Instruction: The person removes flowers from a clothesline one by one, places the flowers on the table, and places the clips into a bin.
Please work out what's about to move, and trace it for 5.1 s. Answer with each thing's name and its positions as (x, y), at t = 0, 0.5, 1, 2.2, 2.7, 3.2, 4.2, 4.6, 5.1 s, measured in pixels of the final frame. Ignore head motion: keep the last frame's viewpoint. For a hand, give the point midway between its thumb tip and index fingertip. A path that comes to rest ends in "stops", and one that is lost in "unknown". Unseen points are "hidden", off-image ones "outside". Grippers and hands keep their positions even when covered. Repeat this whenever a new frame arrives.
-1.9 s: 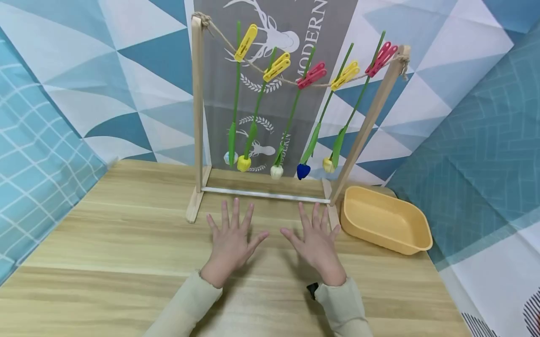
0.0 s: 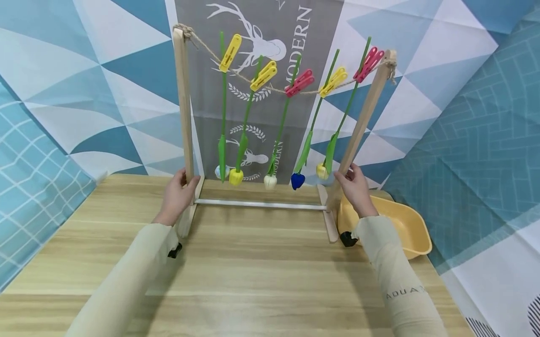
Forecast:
wooden clothesline rack: (262, 204) (261, 203) (262, 205) (262, 212) stops
left hand: (186, 171) (187, 182) (187, 182) (187, 190) (185, 194) (184, 194) (181, 184) (188, 179) (197, 157)
right hand: (339, 165) (336, 170) (338, 172) (341, 177) (341, 178) (341, 180) (353, 179) (337, 176) (312, 166)

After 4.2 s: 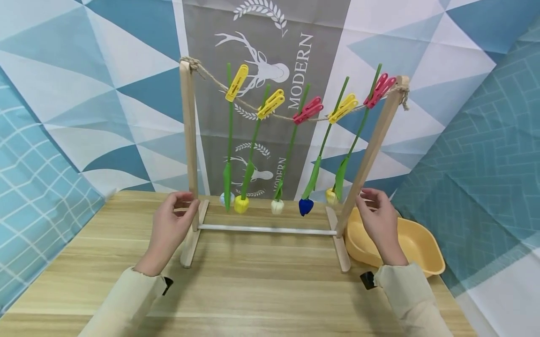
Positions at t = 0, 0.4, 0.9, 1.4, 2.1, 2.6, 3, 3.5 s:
left hand: (188, 199) (194, 194) (203, 173) (213, 162) (223, 146) (226, 141) stops
right hand: (357, 193) (341, 191) (316, 182) (294, 173) (269, 155) (246, 129) (236, 96) (246, 66)

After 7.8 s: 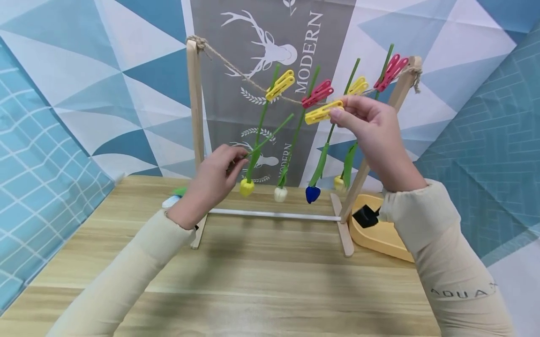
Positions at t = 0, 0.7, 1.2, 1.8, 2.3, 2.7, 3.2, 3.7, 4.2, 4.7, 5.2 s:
pale blue tulip: (239, 161) (219, 199) (232, 214) (245, 224) (254, 227) (257, 227) stops
yellow clothespin: (325, 112) (358, 168) (372, 192) (377, 208) (371, 220) (368, 225) (368, 227) (367, 228) (365, 230) hidden hidden
left hand: (242, 160) (254, 203) (263, 220) (273, 234) (280, 238) (282, 238) stops
right hand: (328, 104) (361, 168) (375, 191) (379, 209) (372, 219) (365, 225) (363, 228) (365, 233) stops

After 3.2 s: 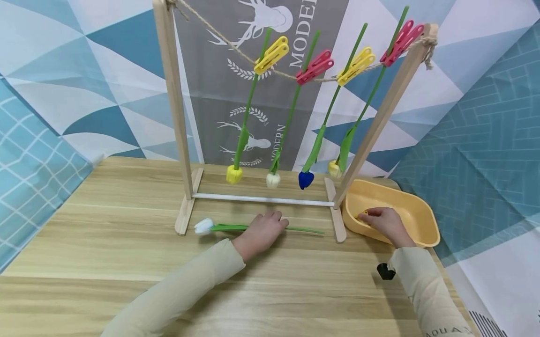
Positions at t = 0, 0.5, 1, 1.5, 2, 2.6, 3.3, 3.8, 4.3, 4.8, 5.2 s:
pale blue tulip: (248, 227) (250, 231) (249, 231) (247, 231) (247, 227) (249, 245) stops
left hand: (274, 229) (275, 232) (274, 235) (273, 234) (274, 231) (262, 227) (238, 211) (223, 197) (220, 186) (218, 175) (220, 163)
right hand: (358, 216) (360, 221) (360, 223) (360, 224) (358, 223) (357, 206) (341, 198) (325, 192) (305, 181) (297, 173) (291, 167)

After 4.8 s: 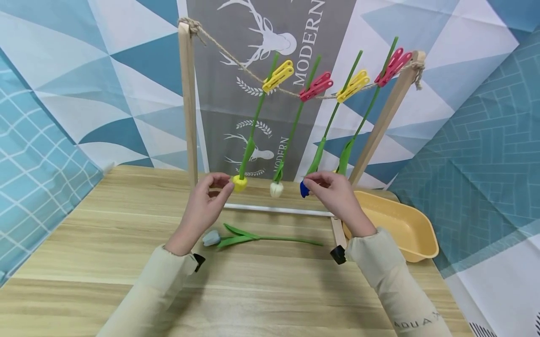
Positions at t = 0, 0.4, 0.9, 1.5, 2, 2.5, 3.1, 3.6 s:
left hand: (226, 182) (228, 171) (233, 153) (239, 129) (251, 117) (260, 114) stops
right hand: (299, 181) (294, 175) (284, 162) (273, 144) (277, 126) (285, 104) (291, 77) (280, 62)

